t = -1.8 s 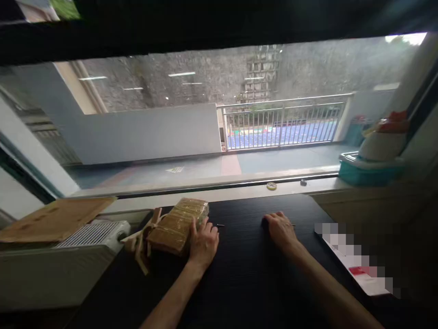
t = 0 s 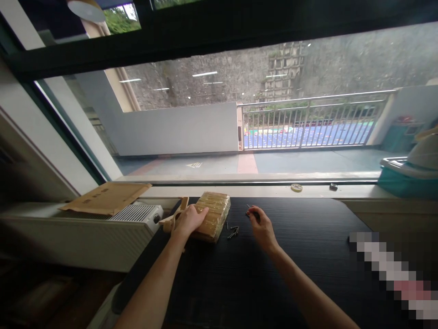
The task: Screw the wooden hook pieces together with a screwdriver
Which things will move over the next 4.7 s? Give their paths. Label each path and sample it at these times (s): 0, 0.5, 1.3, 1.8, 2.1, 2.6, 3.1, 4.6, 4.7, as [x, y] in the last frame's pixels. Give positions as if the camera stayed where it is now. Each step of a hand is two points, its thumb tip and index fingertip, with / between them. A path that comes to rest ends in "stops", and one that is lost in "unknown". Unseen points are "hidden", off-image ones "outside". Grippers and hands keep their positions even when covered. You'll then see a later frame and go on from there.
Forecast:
tape-wrapped brown block: [211, 216] [216, 205] [302, 234] [272, 239] [272, 239] [272, 239] [259, 242] [241, 220] [240, 221]
black-handled screwdriver: [251, 214] [243, 206] [327, 237] [305, 239] [302, 240] [289, 242] [292, 254] [287, 237] [287, 236]
bunch of small screws: [233, 232] hidden hidden [232, 215] [226, 216] [215, 219] [204, 221] stops
left hand: [207, 207]/[195, 209] [204, 203]/[201, 196] [246, 217]/[246, 219] [228, 213]/[230, 210] [241, 214]/[240, 215] [212, 214]/[213, 216] [243, 249]/[237, 226] [235, 222]/[238, 219] [232, 224]/[237, 221]
right hand: [250, 213]/[245, 210] [240, 208]/[238, 204] [319, 240]/[317, 233] [295, 239]/[294, 234] [295, 240]/[295, 237] [281, 241]/[281, 237] [301, 260]/[298, 248] [288, 243]/[284, 237] [287, 242]/[284, 234]

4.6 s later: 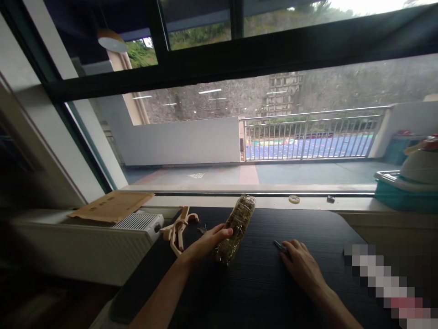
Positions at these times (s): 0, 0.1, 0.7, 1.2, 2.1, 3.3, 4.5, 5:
tape-wrapped brown block: [236, 228] [236, 229] [234, 260] [258, 271] [260, 271] [258, 296] stops
wooden hook with two holes: hidden hidden hidden [179, 227] [170, 238] [258, 251] [253, 243] [251, 251]
left hand: [231, 230]/[235, 229] [228, 232]/[234, 230] [218, 251]/[232, 255] [179, 231]/[181, 230] [172, 246]/[169, 256] [241, 266]/[240, 248] [236, 250]/[234, 233] [236, 255]/[238, 249]
right hand: [284, 255]/[280, 249] [283, 254]/[280, 246] [252, 261]/[244, 245] [272, 250]/[267, 265] [288, 264]/[286, 255] [273, 246]/[272, 247] [266, 228]/[264, 236] [263, 237]/[263, 245]

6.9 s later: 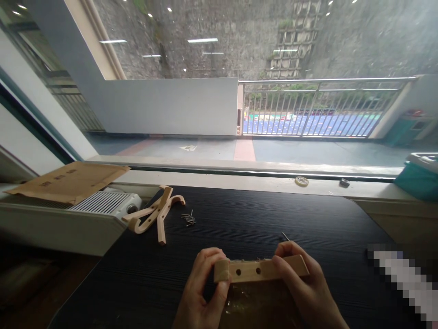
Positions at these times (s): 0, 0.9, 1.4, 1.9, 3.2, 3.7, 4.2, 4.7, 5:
wooden hook with two holes: [253, 271] [255, 268] [255, 267] [255, 266] [263, 264] [269, 262] stops

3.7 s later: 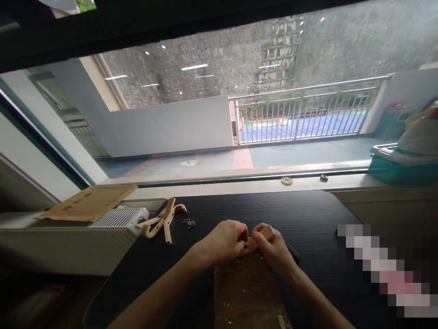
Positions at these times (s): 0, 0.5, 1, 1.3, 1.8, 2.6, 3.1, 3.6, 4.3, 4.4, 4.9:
left hand: [246, 242]/[247, 248] [246, 246]/[248, 253] [245, 243]/[251, 244] [242, 244]/[244, 247] [245, 242]/[247, 247] [226, 244]/[229, 248] [224, 239]/[227, 244] [233, 241]/[237, 243] [245, 243]/[247, 249] stops

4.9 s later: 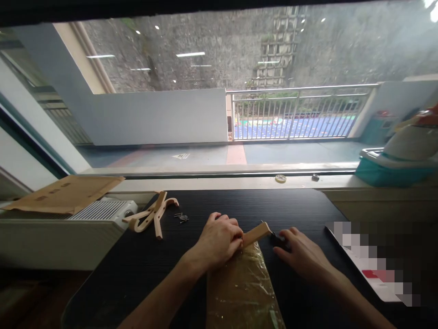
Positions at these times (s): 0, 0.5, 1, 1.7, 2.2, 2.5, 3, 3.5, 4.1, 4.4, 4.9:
black-handled screwdriver: [277, 239] [271, 220] [257, 220] [246, 220] [246, 220] [245, 216] stops
left hand: [241, 239]/[243, 245] [240, 241]/[243, 245] [241, 242]/[242, 246] [241, 241]/[238, 249] [241, 240]/[240, 248] [240, 241]/[239, 248] [240, 244]/[240, 251] stops
right hand: [279, 245]/[279, 239] [279, 229]/[268, 229] [261, 229]/[252, 232] [242, 226]/[242, 230] [239, 224]/[243, 229] [238, 229]/[236, 229] [236, 222]/[241, 222] [236, 224]/[239, 227] stops

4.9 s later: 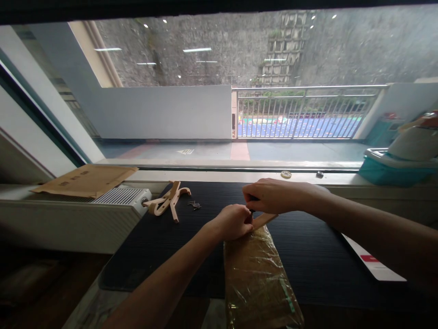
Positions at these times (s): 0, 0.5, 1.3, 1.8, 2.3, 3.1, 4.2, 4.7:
left hand: [253, 227]/[251, 231] [245, 232]/[244, 230] [249, 229]/[249, 228] [255, 225]/[252, 230] [254, 224]/[250, 229] stops

